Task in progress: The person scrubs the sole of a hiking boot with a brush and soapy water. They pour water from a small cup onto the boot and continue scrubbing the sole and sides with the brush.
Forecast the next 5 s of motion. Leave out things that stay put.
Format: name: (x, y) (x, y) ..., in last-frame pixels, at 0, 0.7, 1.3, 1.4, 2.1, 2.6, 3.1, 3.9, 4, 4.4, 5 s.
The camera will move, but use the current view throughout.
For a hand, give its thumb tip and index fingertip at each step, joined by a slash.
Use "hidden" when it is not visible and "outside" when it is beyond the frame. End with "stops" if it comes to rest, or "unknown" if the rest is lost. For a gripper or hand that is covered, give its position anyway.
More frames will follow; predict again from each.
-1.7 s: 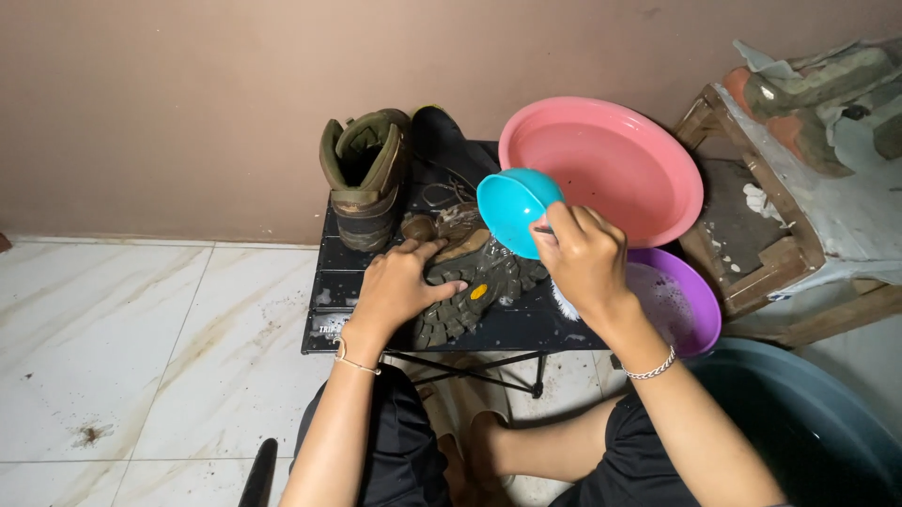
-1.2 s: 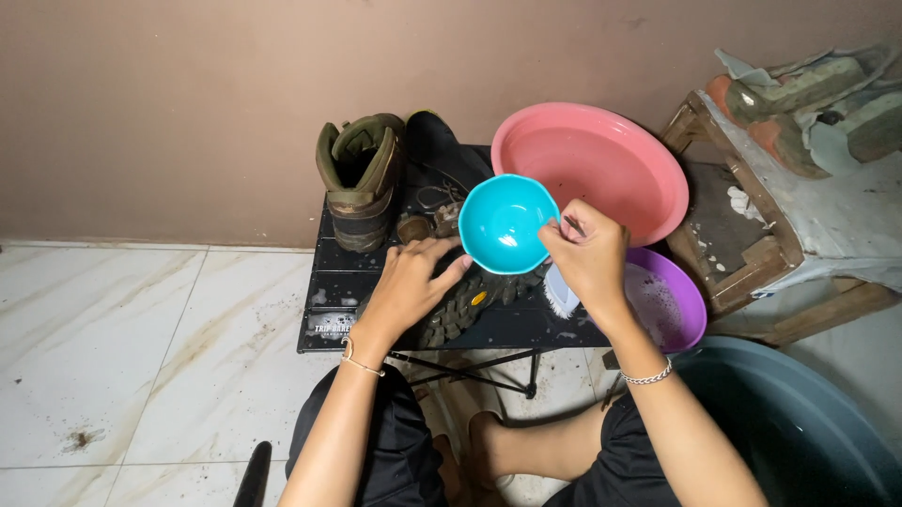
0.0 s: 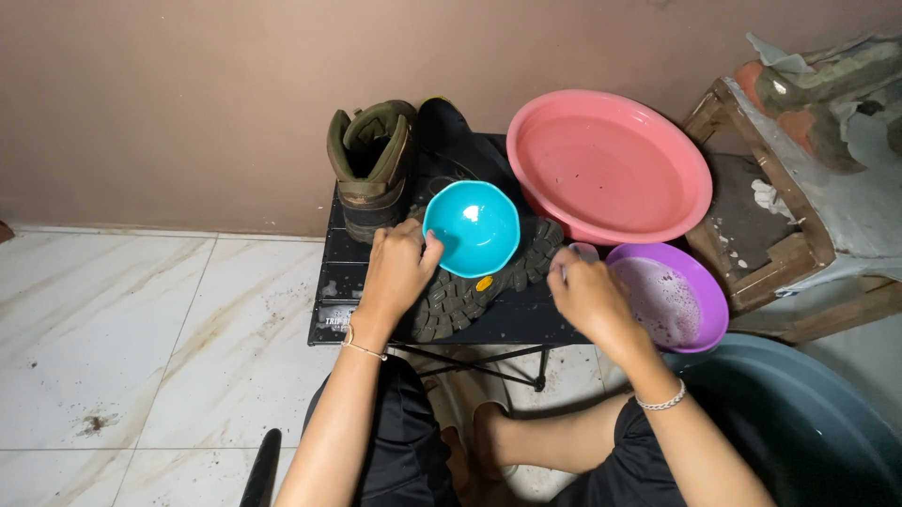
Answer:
brown hiking boot with yellow sole logo: (476, 284) (477, 269) (466, 262) (461, 260) (452, 252) (449, 248) (450, 248) (452, 250) stops
small turquoise bowl: (471, 228) (550, 202) (603, 189) (607, 185) (546, 283) (532, 276) stops
thin metal pick: hidden hidden hidden hidden hidden hidden hidden (518, 283) (523, 280) (530, 259) (520, 251)
left hand: (432, 234)/(429, 256) (471, 280)/(450, 239) (442, 274)/(431, 239) (438, 269)/(428, 231) (431, 256)/(423, 224) (432, 253)/(421, 224) (431, 255)/(423, 223) (430, 256)/(423, 225) (431, 257)/(423, 226) (434, 256)/(425, 223) (434, 257)/(430, 223)
right hand: (551, 273)/(557, 276) (562, 226)/(560, 214) (611, 187)/(625, 171) (627, 188)/(638, 173) (572, 274)/(562, 282) (584, 294)/(585, 303) (556, 323)/(569, 333) (525, 292)/(530, 296) (532, 289)/(534, 288) (542, 268)/(549, 274) (529, 260)/(526, 260)

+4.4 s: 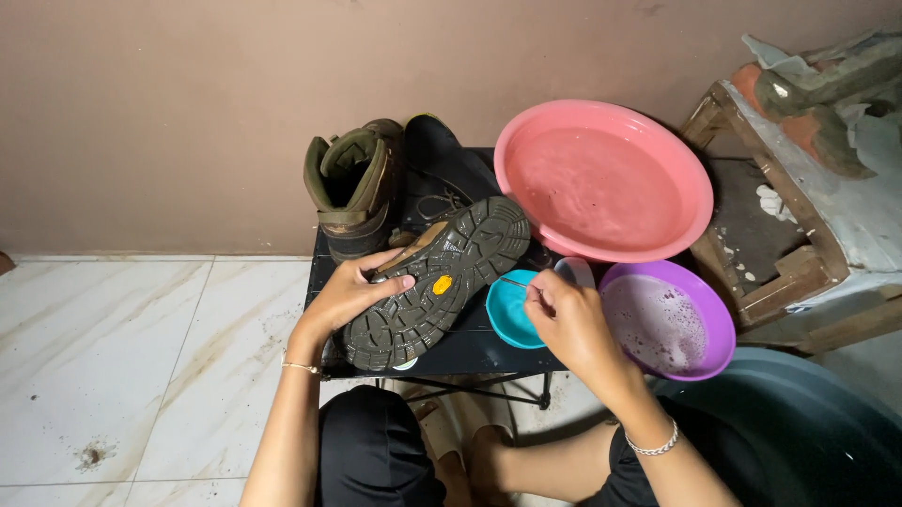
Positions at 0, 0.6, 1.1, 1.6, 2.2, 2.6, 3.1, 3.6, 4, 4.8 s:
thin metal pick: (520, 284) (509, 276) (506, 280) (505, 282) (527, 276) (511, 275) (526, 288) (531, 298) (526, 259) (519, 257)
right hand: (532, 294)/(540, 300) (519, 285)/(516, 285) (516, 296)/(513, 297) (511, 294)/(517, 307) (532, 281)/(525, 286) (522, 290)/(525, 300) (532, 295)/(528, 302) (543, 310)/(545, 311) (535, 261)/(533, 262) (530, 262)/(525, 264)

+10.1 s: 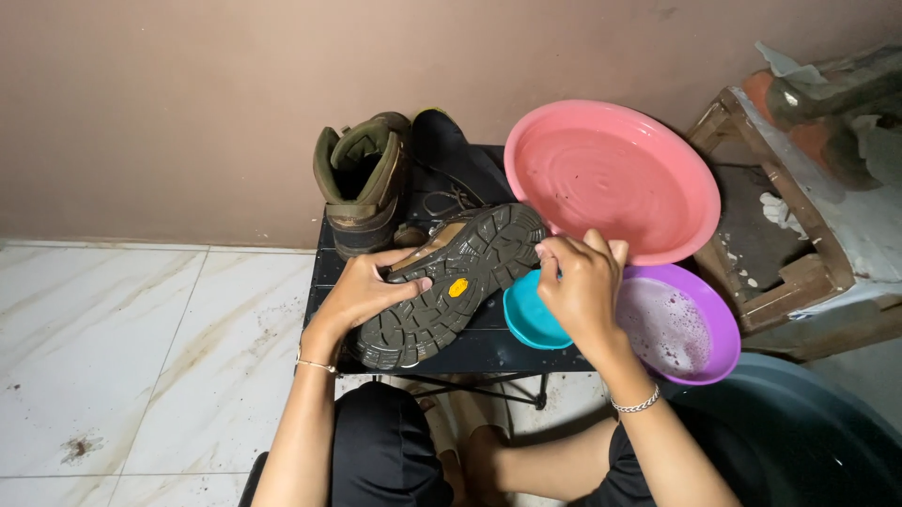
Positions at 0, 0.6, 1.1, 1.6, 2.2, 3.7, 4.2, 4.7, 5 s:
thin metal pick: (536, 246) (503, 224) (513, 233) (507, 231) (533, 263) (503, 263) stops
left hand: (434, 287)/(432, 250) (437, 289)/(432, 251) (438, 290)/(430, 250) (435, 298)/(422, 256) (441, 323)/(419, 268) (442, 314)/(421, 262) stops
right hand: (544, 252)/(544, 257) (509, 224)/(512, 234) (520, 238)/(528, 247) (513, 236)/(515, 242) (539, 261)/(544, 270) (510, 261)/(513, 272) (507, 264)/(511, 273) (506, 263)/(509, 267) (507, 263)/(507, 266)

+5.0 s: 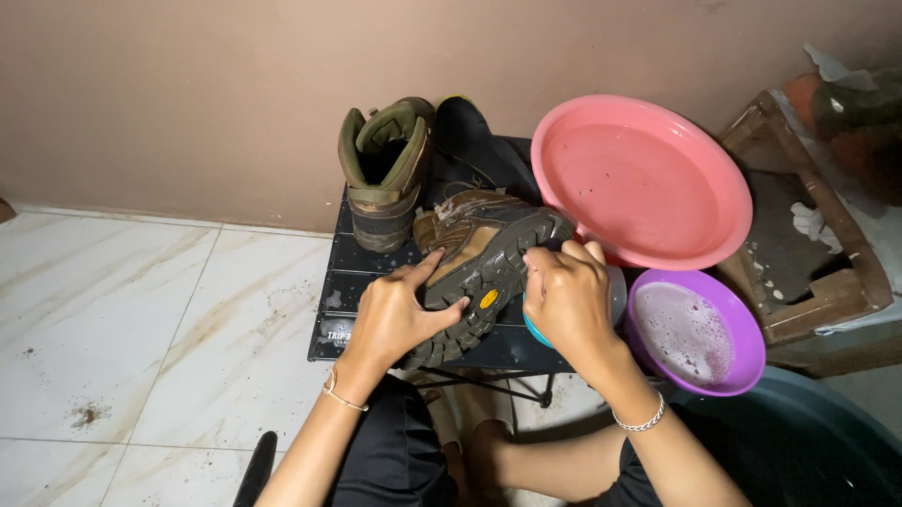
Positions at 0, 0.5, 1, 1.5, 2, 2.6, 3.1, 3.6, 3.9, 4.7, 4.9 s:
thin metal pick: (524, 256) (525, 250) (523, 248) (527, 248) (523, 247) (524, 248) (523, 267) (506, 264) (505, 265) (506, 268) (504, 261)
right hand: (530, 258)/(530, 261) (530, 252)/(535, 257) (527, 250)/(532, 256) (531, 249)/(535, 253) (529, 249)/(531, 252) (530, 251)/(534, 258) (528, 268)/(530, 276) (510, 268)/(517, 277) (510, 268)/(513, 272) (510, 276)/(512, 276) (508, 265)/(513, 272)

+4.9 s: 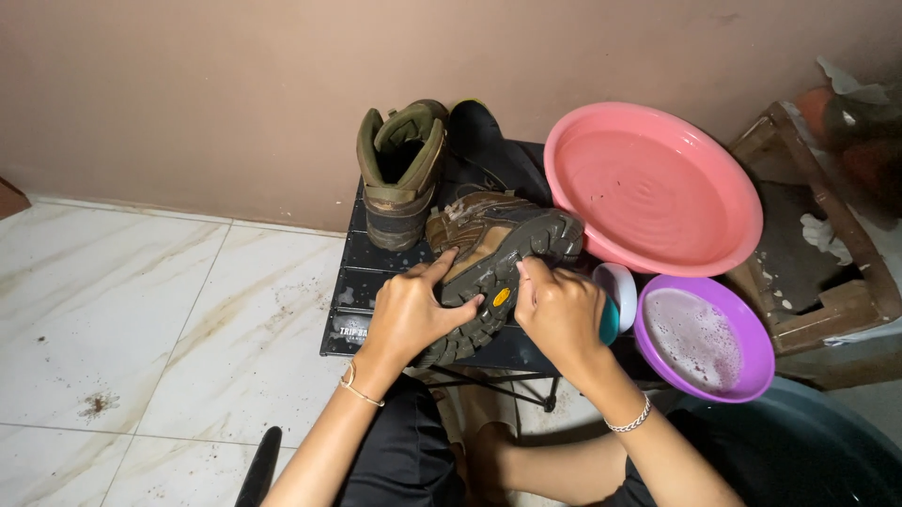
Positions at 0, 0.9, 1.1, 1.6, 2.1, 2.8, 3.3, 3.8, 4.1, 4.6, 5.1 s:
thin metal pick: (517, 262) (502, 276) (502, 269) (576, 250) (554, 241) (599, 223) (573, 246) (607, 256) (597, 258) (582, 253) (614, 242)
left hand: (473, 303)/(452, 254) (475, 302)/(451, 254) (475, 302)/(452, 254) (472, 304)/(451, 253) (466, 311)/(455, 261) (459, 305)/(457, 256) stops
right hand: (522, 267)/(526, 273) (508, 287)/(515, 298) (513, 280)/(515, 286) (588, 248)/(579, 253) (561, 243)/(562, 255) (613, 227)/(595, 225) (575, 252)/(578, 258) (607, 254)/(610, 261) (603, 259)/(609, 270) (587, 254)/(589, 267) (625, 244)/(619, 244)

